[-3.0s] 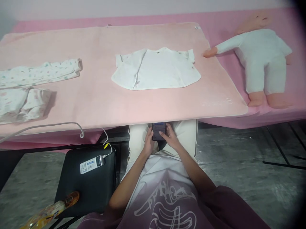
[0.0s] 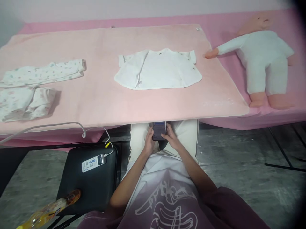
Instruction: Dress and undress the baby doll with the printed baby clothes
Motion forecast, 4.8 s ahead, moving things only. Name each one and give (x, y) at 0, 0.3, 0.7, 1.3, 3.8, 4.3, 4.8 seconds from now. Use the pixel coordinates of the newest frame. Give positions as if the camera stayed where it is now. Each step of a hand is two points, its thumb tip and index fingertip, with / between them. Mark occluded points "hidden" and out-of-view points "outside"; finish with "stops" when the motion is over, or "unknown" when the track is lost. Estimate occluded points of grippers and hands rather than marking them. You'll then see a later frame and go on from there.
baby doll: (262, 50) (262, 50) (262, 50) (262, 50) (258, 50) (256, 51) (208, 37)
dark smartphone: (159, 131) (157, 132) (145, 131) (140, 129) (140, 132) stops
left hand: (153, 130)/(156, 126) (150, 129)/(154, 126) (138, 133)/(136, 124) (134, 129)/(133, 121) (217, 53)/(218, 54) (220, 53)/(219, 50) (164, 34)/(164, 27)
right hand: (161, 133)/(162, 123) (159, 133)/(159, 123) (147, 132)/(146, 120) (140, 126)/(143, 115) unknown

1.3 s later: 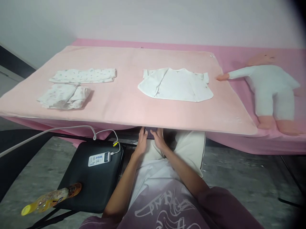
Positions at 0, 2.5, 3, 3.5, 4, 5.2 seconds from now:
baby doll: (270, 81) (265, 79) (264, 80) (222, 65) (185, 77) (187, 80)
printed baby shirt: (175, 85) (175, 85) (175, 85) (175, 85) (175, 85) (164, 87)
left hand: (146, 131)/(145, 125) (228, 77)/(229, 78) (230, 77)/(230, 75) (185, 58)/(186, 53) (153, 75)/(155, 68) (154, 71)/(153, 72)

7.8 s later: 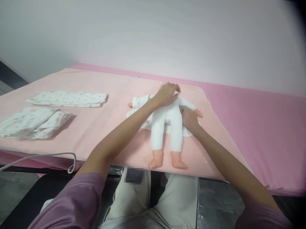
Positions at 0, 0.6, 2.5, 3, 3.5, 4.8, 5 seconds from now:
printed baby shirt: (149, 118) (147, 109) (152, 113) (164, 110) (163, 111) (167, 107) (166, 107)
left hand: (175, 95)/(178, 93) (187, 101)/(183, 98) (136, 108)/(136, 105) unknown
right hand: (178, 114)/(180, 113) (179, 109)/(182, 109) (193, 115)/(193, 111) (196, 106)/(195, 104) (189, 119)/(196, 123) (169, 88)/(170, 89) (177, 92)/(177, 88)

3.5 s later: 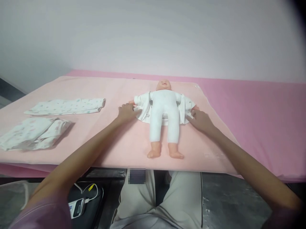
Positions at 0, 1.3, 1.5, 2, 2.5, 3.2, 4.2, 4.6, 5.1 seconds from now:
printed baby shirt: (160, 111) (164, 106) stops
left hand: (141, 112)/(134, 112) (158, 89)/(157, 91) (152, 93)/(150, 94) (133, 102)/(138, 99) (131, 99)/(133, 98) unknown
right hand: (186, 116)/(194, 119) (164, 87)/(166, 88) (173, 90)/(173, 86) (193, 104)/(188, 102) (196, 99)/(193, 99) (169, 201)/(168, 198) (144, 171)/(149, 169) (144, 172)/(149, 170) (146, 169)/(149, 172)

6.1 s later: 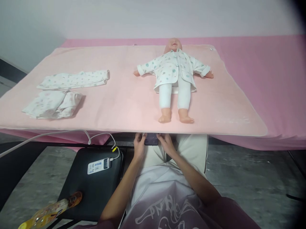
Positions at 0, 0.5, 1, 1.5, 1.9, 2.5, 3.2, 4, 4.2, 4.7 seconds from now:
left hand: (146, 133)/(145, 132) (148, 137)/(145, 134) (148, 138)/(145, 134) (148, 137)/(145, 134) (145, 134)/(145, 133) (144, 134)/(145, 134) (146, 148)/(145, 151) (166, 159)/(156, 164) (155, 96)/(160, 110) (160, 88)/(156, 84)
right hand: (157, 134)/(160, 137) (156, 135)/(159, 138) (156, 135)/(159, 138) (152, 134)/(159, 139) (151, 138)/(159, 136) (155, 136)/(160, 135) (167, 138)/(169, 145) (195, 152)/(208, 163) (203, 108)/(208, 117) (189, 89)/(192, 82)

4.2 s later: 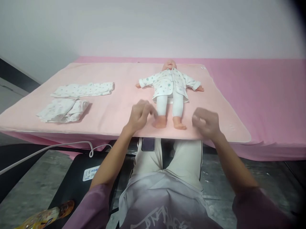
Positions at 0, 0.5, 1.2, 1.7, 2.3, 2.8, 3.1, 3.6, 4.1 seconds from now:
left hand: (151, 105)/(156, 117) (158, 99)/(154, 95) (154, 101)/(151, 98) (153, 100)/(153, 97) (156, 96)/(154, 101) (136, 146)/(137, 147) (142, 140)/(141, 140) (145, 142)/(143, 141) (144, 140)/(142, 141)
right hand: (191, 116)/(196, 124) (183, 100)/(185, 94) (180, 100)/(181, 95) (172, 93)/(172, 94) (175, 93)/(171, 81) (168, 162)/(170, 161) (152, 143)/(155, 143) stops

